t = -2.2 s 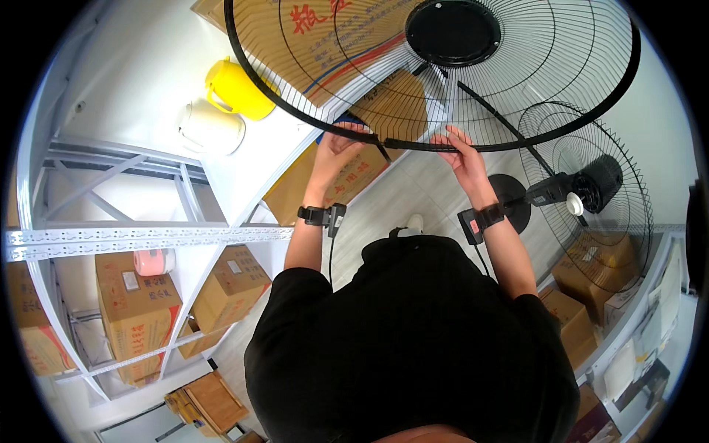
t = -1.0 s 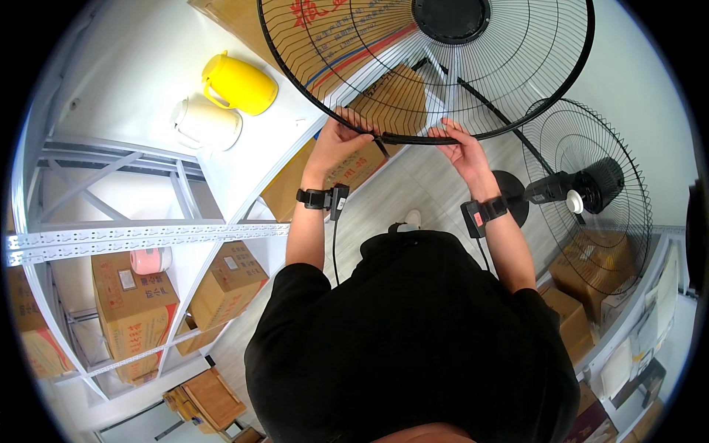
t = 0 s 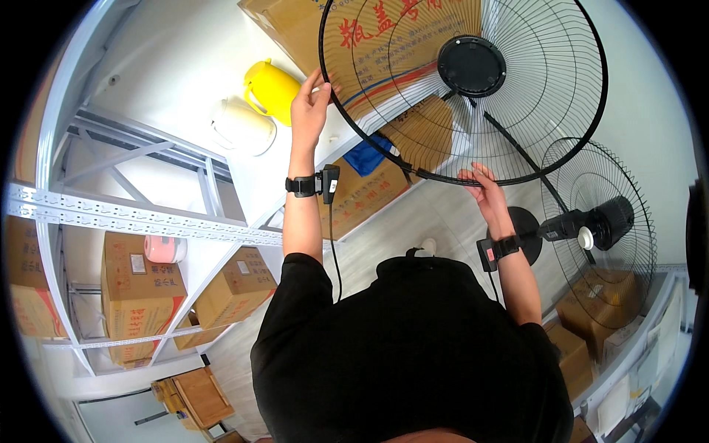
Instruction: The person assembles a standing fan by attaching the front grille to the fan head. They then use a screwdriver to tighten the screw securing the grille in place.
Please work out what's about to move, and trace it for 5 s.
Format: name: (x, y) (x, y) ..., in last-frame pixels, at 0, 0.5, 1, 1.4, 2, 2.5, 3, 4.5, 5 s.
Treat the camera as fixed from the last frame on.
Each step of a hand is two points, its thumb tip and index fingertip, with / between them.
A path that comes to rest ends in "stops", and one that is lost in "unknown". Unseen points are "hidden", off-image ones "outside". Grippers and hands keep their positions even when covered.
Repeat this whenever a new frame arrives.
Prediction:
black front fan grille with rim band: (471, 66) (469, 73) (469, 74) (472, 73) (455, 84) (456, 87) (448, 81) (523, 95) (496, 120)
left hand: (331, 86)/(323, 72) (334, 98)/(328, 89) (342, 94)/(332, 94) (344, 96)/(337, 90) (313, 74)/(318, 70) (320, 77)/(325, 77) (309, 81)/(312, 80) (392, 97)/(397, 100) (352, 112)/(364, 118)
right hand: (477, 171)/(473, 164) (485, 174)/(482, 167) (488, 174)/(484, 168) (494, 175)/(490, 167) (499, 180)/(498, 171) (505, 185)/(503, 176) (510, 197)/(521, 174) (603, 256)/(666, 204) (612, 212)/(639, 162)

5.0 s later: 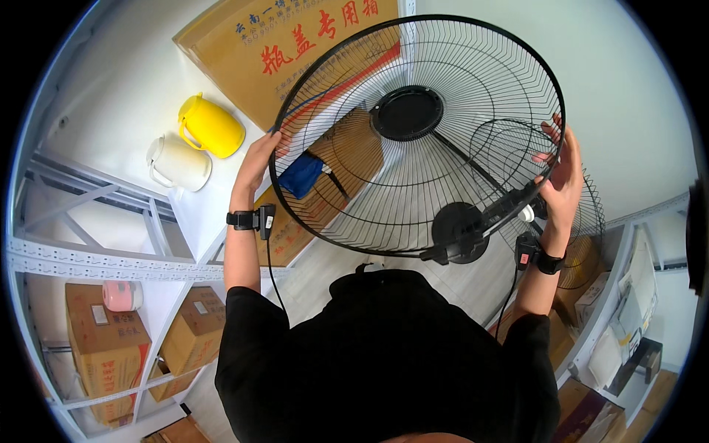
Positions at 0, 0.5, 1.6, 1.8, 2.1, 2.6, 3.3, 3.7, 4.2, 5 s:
black front fan grille with rim band: (408, 114) (378, 149) (380, 146) (381, 136) (384, 123) (388, 115) (388, 101) (397, 109) (388, 102) (402, 119)
left hand: (277, 132)/(289, 136) (231, 143)/(258, 143) (239, 142)/(255, 135) (237, 142)/(251, 131) (236, 144)/(247, 125) (242, 146)/(248, 121) (270, 168)/(248, 129) (279, 162)/(251, 128) (274, 158)/(254, 126) (277, 157)/(256, 135)
right hand: (537, 172)/(559, 120) (500, 171)/(510, 143) (498, 190)/(512, 156) (503, 194)/(521, 154) (509, 203)/(530, 150) (511, 207)/(535, 153) (495, 170)/(496, 157) (489, 168)/(491, 157) (493, 167)/(493, 155) (483, 169)/(488, 157)

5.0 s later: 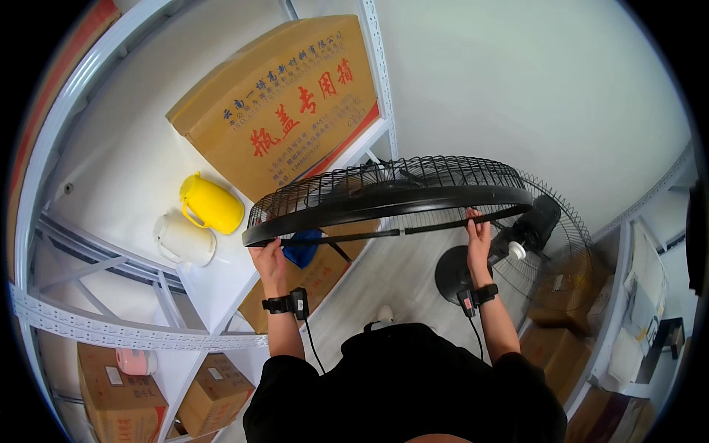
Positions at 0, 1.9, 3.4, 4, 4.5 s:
black front fan grille with rim band: (388, 190) (364, 209) (453, 316) (474, 328) (474, 327)
left hand: (277, 240)/(255, 220) (262, 236)/(254, 212) (374, 243)/(383, 248) (408, 247)/(416, 252) (409, 246)/(417, 253)
right hand: (470, 222)/(474, 209) (451, 244)/(449, 233) (531, 333)/(525, 320) (549, 353)/(545, 332) (547, 343)/(536, 325)

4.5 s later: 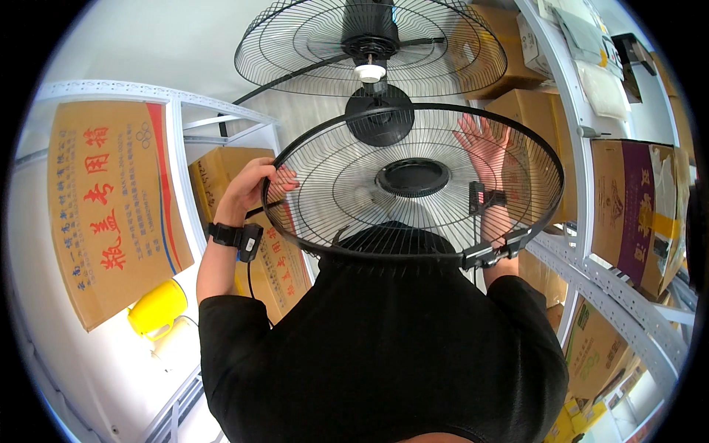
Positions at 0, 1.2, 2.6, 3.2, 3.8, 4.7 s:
black front fan grille with rim band: (412, 178) (408, 175) (377, 174) (375, 173) (376, 169) (376, 177)
left hand: (274, 176)/(289, 170) (276, 158)/(285, 151) (256, 179)/(270, 165) (256, 181)/(269, 163) (260, 184)/(276, 170) (261, 182)/(277, 169)
right hand: (510, 128)/(481, 119) (508, 122)/(481, 107) (505, 114)/(481, 97) (543, 147)/(491, 100) (513, 135)/(511, 112) (528, 157)/(519, 131)

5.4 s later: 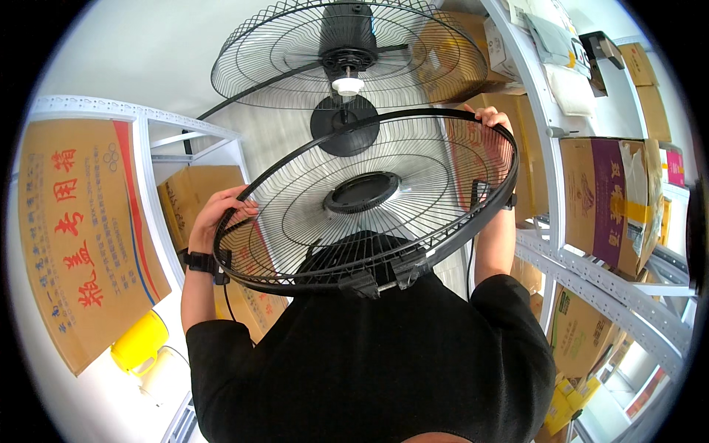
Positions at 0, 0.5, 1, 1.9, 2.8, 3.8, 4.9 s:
black front fan grille with rim band: (362, 193) (365, 193) (364, 195) (368, 177) (376, 166) (377, 162) (333, 137)
left hand: (241, 204)/(254, 189) (243, 203)/(255, 187) (244, 204)/(256, 190) (251, 194)/(264, 195) (220, 177)/(210, 147) (182, 144)/(198, 142) (155, 123)/(173, 113)
right hand: (486, 130)/(489, 124) (506, 123)/(476, 107) (480, 111)/(456, 108) (485, 126)/(477, 126) (490, 144)/(482, 148) (480, 134)/(475, 136) (472, 123)/(465, 130)

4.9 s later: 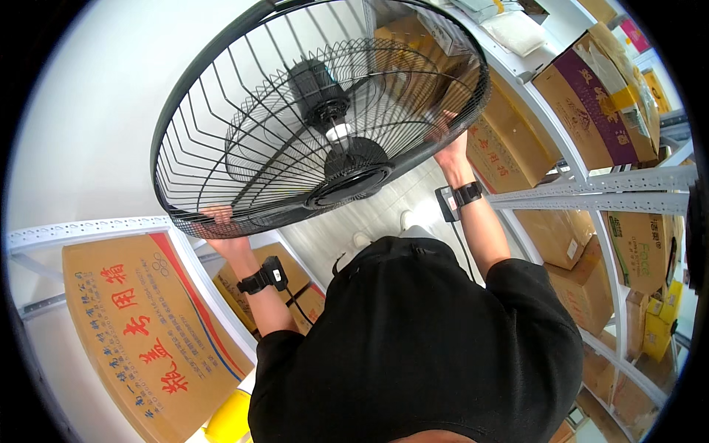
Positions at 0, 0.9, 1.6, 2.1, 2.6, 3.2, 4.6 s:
black front fan grille with rim band: (346, 179) (363, 208) (366, 207) (361, 201) (356, 192) (376, 222) (366, 206)
left hand: (192, 221)/(205, 209) (202, 243)/(213, 233) (199, 249)/(213, 233) (208, 240)/(219, 231) (217, 231)/(224, 225) (224, 231)/(226, 224) (210, 236)/(218, 230)
right hand: (451, 112)/(449, 121) (454, 117)/(447, 132) (456, 119)/(451, 135) (451, 119)/(447, 134) (453, 120)/(445, 131) (461, 122)/(458, 137) (441, 120)/(434, 135)

